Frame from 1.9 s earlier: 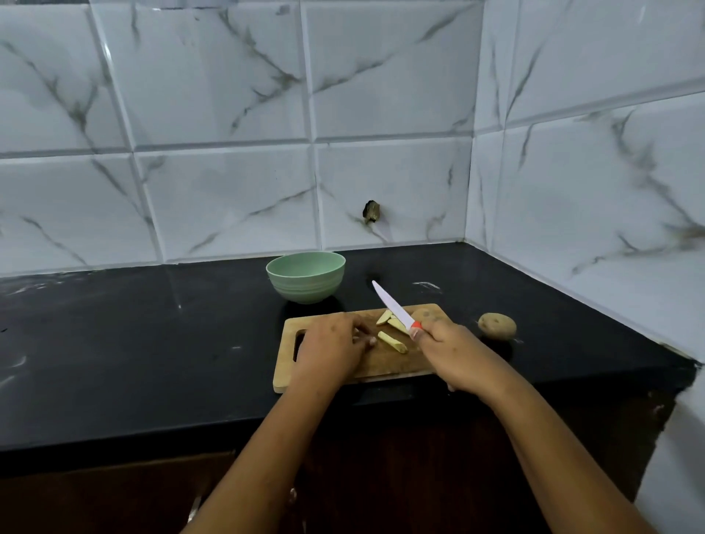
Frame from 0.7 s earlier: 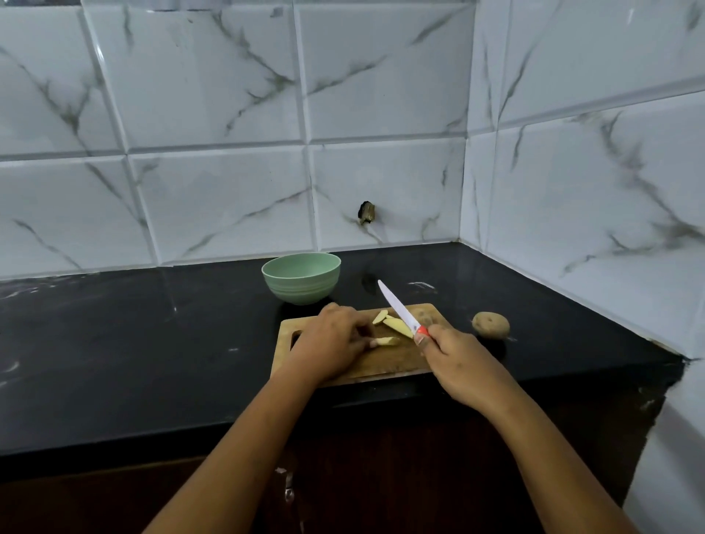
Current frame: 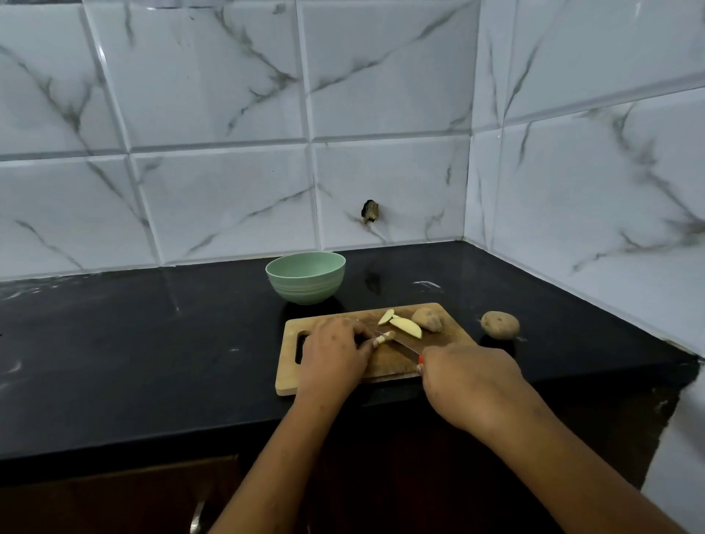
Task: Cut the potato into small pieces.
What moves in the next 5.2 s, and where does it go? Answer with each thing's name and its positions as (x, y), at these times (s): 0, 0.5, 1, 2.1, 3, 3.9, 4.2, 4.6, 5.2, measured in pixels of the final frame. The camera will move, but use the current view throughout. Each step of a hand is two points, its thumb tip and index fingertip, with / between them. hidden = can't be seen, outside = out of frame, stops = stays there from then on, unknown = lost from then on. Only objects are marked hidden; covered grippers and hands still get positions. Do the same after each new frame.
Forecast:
knife with red handle: (409, 352) (394, 355) (395, 323) (428, 287) (413, 321) (388, 347) (389, 361) (379, 354) (364, 354)
left hand: (378, 334)/(375, 331) (366, 337)/(368, 331) (352, 332)/(358, 327) (374, 308)/(376, 308) (354, 340)/(373, 329) (372, 342)/(372, 340) (372, 346)/(370, 349) (365, 343)/(369, 344) (358, 349)/(364, 354)
right hand: (426, 373)/(424, 373) (411, 385)/(409, 376) (404, 335)/(411, 346) (435, 298)/(431, 319) (421, 335)/(420, 340) (415, 366)/(390, 320) (412, 369)/(390, 331) (404, 371)/(381, 322) (388, 381)/(368, 338)

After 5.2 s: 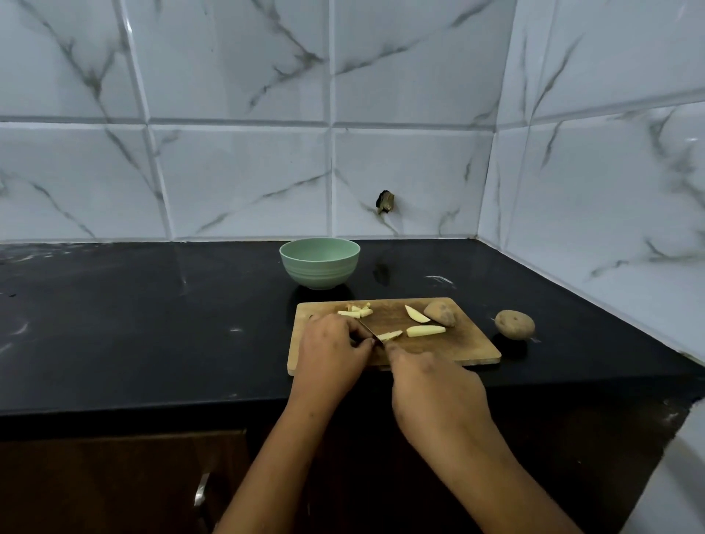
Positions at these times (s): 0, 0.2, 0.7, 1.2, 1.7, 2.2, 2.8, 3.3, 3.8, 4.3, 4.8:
knife with red handle: (378, 341) (400, 330) (435, 286) (440, 288) (441, 289) (440, 287) (440, 289) (427, 291) (428, 292) (414, 343) (414, 335)
potato wedge with skin: (416, 315) (416, 315) (416, 315) (416, 315) (416, 315) (416, 315) (425, 312) (401, 314) (393, 333) (387, 332) (383, 333)
left hand: (371, 336)/(377, 342) (375, 333)/(375, 334) (405, 328)/(394, 313) (384, 309)/(387, 307) (378, 326)/(384, 323) (398, 314)/(399, 312) (418, 313)/(423, 303) (395, 315)/(388, 305) (385, 329)/(386, 323) (385, 324)/(384, 321) (385, 327)/(378, 328)
right hand: (401, 370)/(383, 327) (412, 342)/(396, 314) (444, 300)/(436, 283) (447, 301)/(442, 280) (449, 301)/(441, 281) (448, 303)/(440, 281) (446, 304)/(444, 281) (435, 308)/(433, 304) (434, 312)/(436, 309) (428, 348)/(415, 308) (439, 352)/(417, 303)

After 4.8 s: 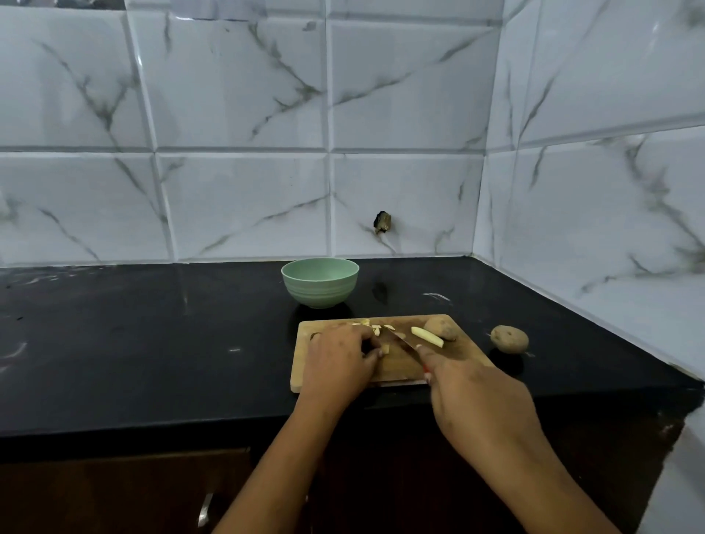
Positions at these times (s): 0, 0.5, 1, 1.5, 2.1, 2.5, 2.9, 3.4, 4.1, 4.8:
knife with red handle: (412, 351) (397, 362) (400, 361) (388, 363) (406, 337) (413, 344) (417, 339) (419, 320) (429, 315) (430, 317)
pile of diced potato: (372, 327) (372, 327) (372, 327) (372, 327) (372, 327) (372, 327) (370, 329) (369, 330) (378, 328) (397, 325)
left hand: (384, 344)/(378, 345) (382, 342)/(382, 342) (374, 344)/(373, 349) (371, 341)/(373, 347) (363, 343)/(373, 333) (400, 348)/(394, 316) (374, 328)/(368, 298) (360, 340)/(352, 332) (374, 335)/(367, 323) (384, 315)/(386, 311)
right hand: (437, 367)/(415, 320) (412, 371)/(393, 337) (412, 360)/(397, 325) (399, 364)/(382, 338) (418, 339)/(404, 331) (424, 339)/(408, 341) (432, 335)/(415, 339) (439, 326)/(423, 327) (443, 318)/(431, 318) (428, 337)/(432, 327)

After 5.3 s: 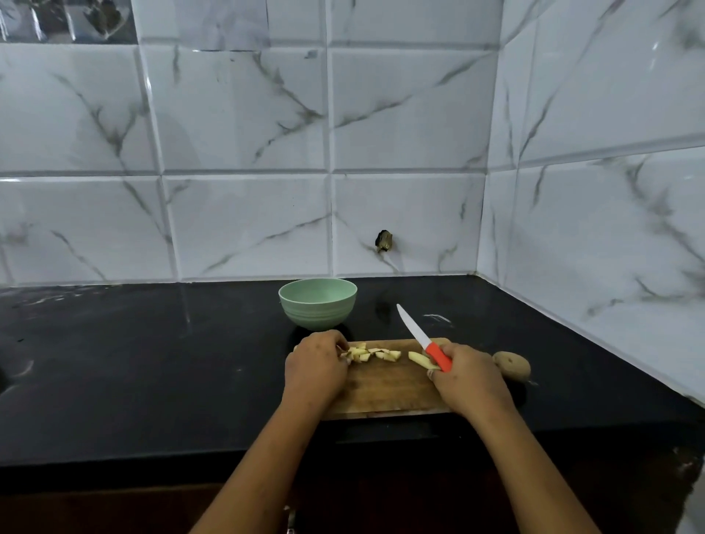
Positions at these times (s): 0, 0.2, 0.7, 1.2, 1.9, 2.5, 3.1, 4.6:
knife with red handle: (424, 339) (422, 338) (413, 333) (407, 343) (407, 341) (428, 393) (416, 377) (389, 385)
long potato strip: (423, 361) (422, 361) (407, 371) (402, 381) (401, 382) (398, 378) stops
left hand: (351, 351)/(349, 342) (357, 350)/(355, 343) (355, 356)/(362, 347) (355, 361)/(344, 344) (386, 363)/(382, 364) (400, 375)/(395, 365) (393, 379)/(391, 365) (374, 383)/(371, 373)
right hand: (431, 365)/(434, 342) (429, 365)/(432, 340) (420, 362)/(416, 352) (415, 374)/(417, 369) (414, 373)/(414, 367) (441, 400)/(425, 384) (448, 405)/(420, 347) (413, 397)/(385, 369)

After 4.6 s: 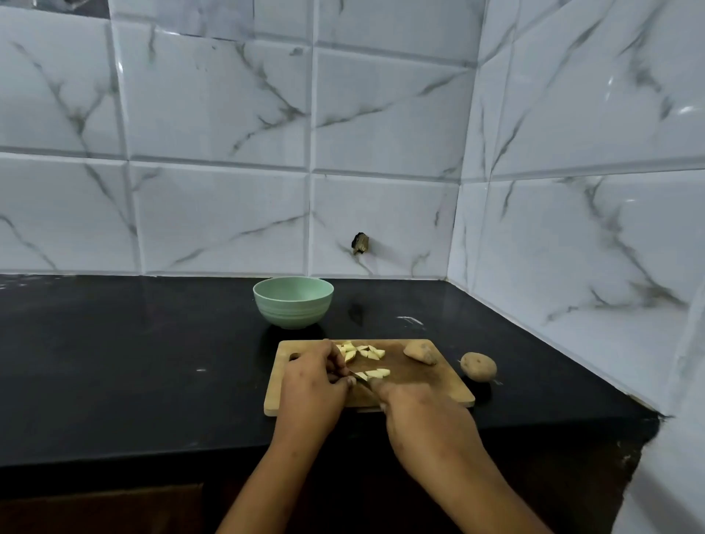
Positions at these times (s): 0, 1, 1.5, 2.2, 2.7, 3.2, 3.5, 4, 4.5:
knife with red handle: (365, 383) (422, 342) (453, 323) (477, 316) (465, 319) (414, 307) (425, 301) (452, 313) (463, 314)
unpeeled potato half: (421, 351) (421, 351) (421, 351) (422, 352) (341, 381) (334, 379) stops
pile of diced potato: (359, 351) (359, 351) (359, 351) (359, 351) (359, 351) (359, 351) (376, 349) (404, 354) (432, 359)
left hand: (349, 382)/(347, 371) (399, 372)/(408, 364) (385, 348)/(397, 348) (433, 355)/(431, 341) (351, 379)/(356, 361) (327, 340)/(325, 321) (375, 337)/(366, 340) (410, 324)/(401, 342) (405, 305)/(408, 322)
right hand: (388, 394)/(362, 367) (434, 345)/(421, 341) (461, 336)/(450, 331) (471, 331)/(464, 344) (461, 335)/(456, 349) (409, 322)/(408, 338) (422, 315)/(413, 327) (443, 326)/(434, 341) (451, 326)/(442, 338)

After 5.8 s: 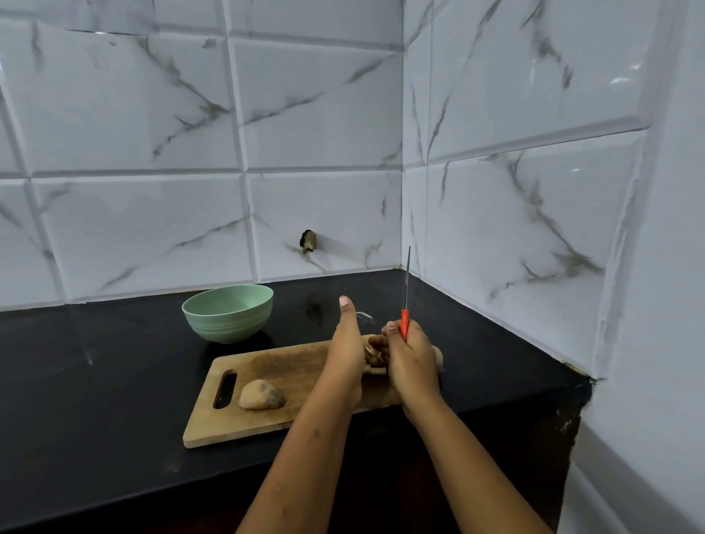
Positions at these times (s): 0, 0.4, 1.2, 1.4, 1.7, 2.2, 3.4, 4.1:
knife with red handle: (405, 306) (395, 305) (394, 304) (382, 310) (326, 364) (319, 378) (326, 389) (345, 405)
unpeeled potato half: (261, 395) (261, 395) (290, 384) (294, 382) (298, 380) (298, 382) (280, 369) (278, 363)
pile of diced potato: (374, 353) (361, 361) stops
left hand: (353, 298)/(362, 313) (318, 289)/(334, 306) (304, 395)/(301, 363) (308, 391)/(303, 361) (305, 387)/(302, 360) (307, 382)/(303, 361) (287, 366)/(286, 350) (317, 378)/(329, 366)
right hand: (392, 319)/(383, 327) (384, 321)/(375, 330) (382, 324)/(374, 334) (377, 324)/(371, 339) (333, 368)/(338, 374) (319, 384)/(325, 385) (333, 386)/(325, 368) (354, 405)/(329, 375)

